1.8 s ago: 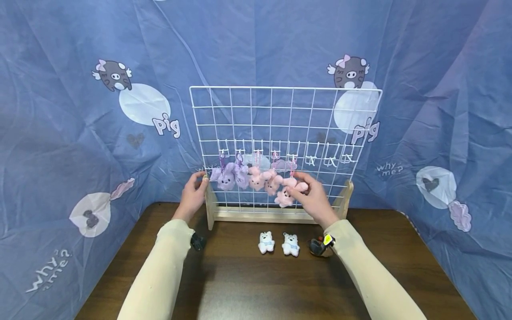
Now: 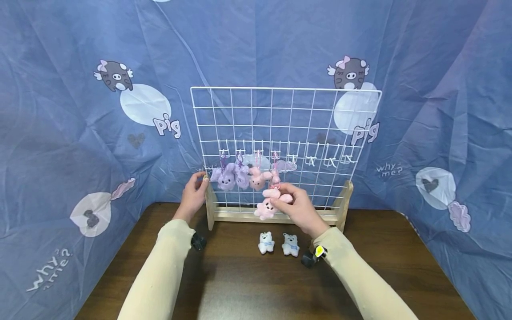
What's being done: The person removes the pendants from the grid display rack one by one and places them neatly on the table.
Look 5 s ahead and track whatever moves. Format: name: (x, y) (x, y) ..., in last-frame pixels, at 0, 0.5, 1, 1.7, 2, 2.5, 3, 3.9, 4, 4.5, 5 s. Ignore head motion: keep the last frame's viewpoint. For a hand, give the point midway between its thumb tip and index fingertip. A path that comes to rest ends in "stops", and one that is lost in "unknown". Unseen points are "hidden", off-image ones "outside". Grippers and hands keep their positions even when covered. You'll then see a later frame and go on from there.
pink plush bunny pendant: (268, 205) (261, 212) (255, 218) (252, 224) (249, 227) (246, 235) stops
right hand: (268, 193) (260, 201) (255, 206) (252, 211) (251, 214) (248, 222) (246, 226) (245, 225) (245, 225) (248, 222) (259, 212)

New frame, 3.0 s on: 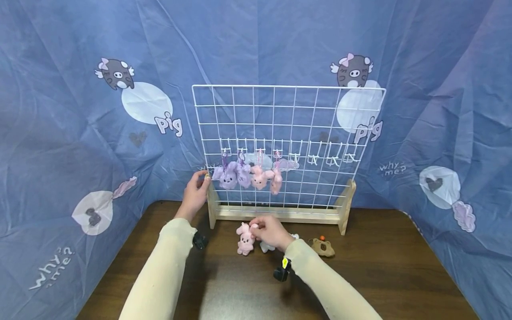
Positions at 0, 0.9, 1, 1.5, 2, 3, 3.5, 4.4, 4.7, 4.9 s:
pink plush bunny pendant: (276, 182) (276, 182) (276, 182) (276, 182) (276, 182) (276, 182) (278, 183) (275, 192) stops
right hand: (248, 225) (246, 224) (247, 224) (250, 221) (261, 211) (274, 179) stops

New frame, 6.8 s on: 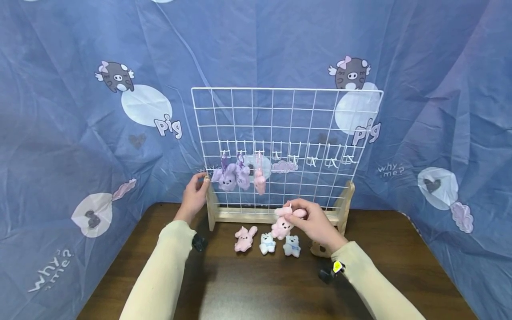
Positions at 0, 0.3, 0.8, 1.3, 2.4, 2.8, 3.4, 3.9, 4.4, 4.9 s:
pink plush bunny pendant: (282, 224) (287, 232) (293, 242) (299, 250) (317, 276) (322, 285) stops
right hand: (280, 209) (283, 217) (288, 227) (294, 236) (312, 257) (314, 264) (313, 264) (314, 264) (314, 256) (310, 238)

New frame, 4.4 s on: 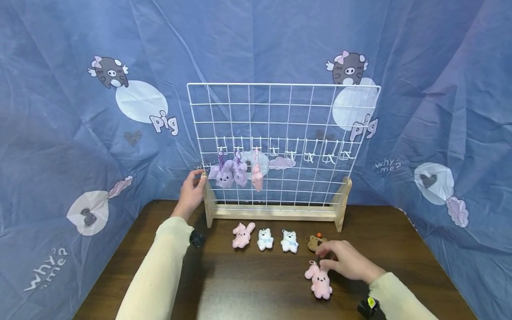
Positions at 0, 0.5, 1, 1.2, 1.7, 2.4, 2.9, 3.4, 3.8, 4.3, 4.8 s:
pink plush bunny pendant: (257, 178) (257, 178) (257, 178) (257, 178) (257, 178) (257, 178) (257, 178) (257, 178) (258, 178) (254, 185) (254, 189)
right hand: (312, 252) (308, 234) (296, 220) (293, 215) (284, 206) (271, 187) (265, 177) (256, 172) (253, 172) (252, 173) (251, 175)

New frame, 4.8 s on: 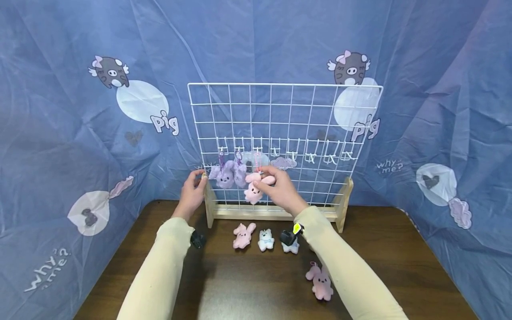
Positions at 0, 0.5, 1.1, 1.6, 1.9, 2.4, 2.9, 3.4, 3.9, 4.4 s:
pink plush bunny pendant: (254, 189) (254, 189) (259, 198) (262, 206) (266, 212) (270, 219) (276, 228) (283, 239) (287, 254) (291, 268)
right hand: (252, 176) (252, 176) (255, 184) (258, 191) (260, 196) (264, 203) (269, 211) (276, 221) (280, 236) (283, 250)

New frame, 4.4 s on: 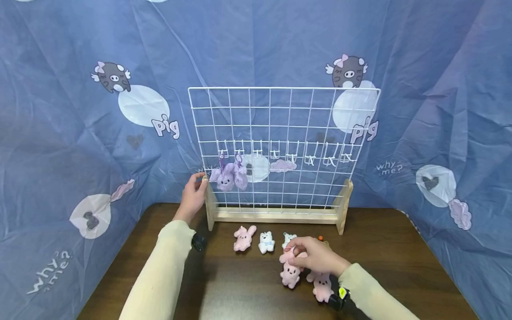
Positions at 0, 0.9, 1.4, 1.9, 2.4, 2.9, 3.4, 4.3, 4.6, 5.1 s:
pink plush bunny pendant: (291, 270) (292, 283) stops
right hand: (283, 252) (284, 261) (287, 254) (286, 244) (274, 223) (261, 203) (253, 185) (240, 172) (237, 170) (236, 172)

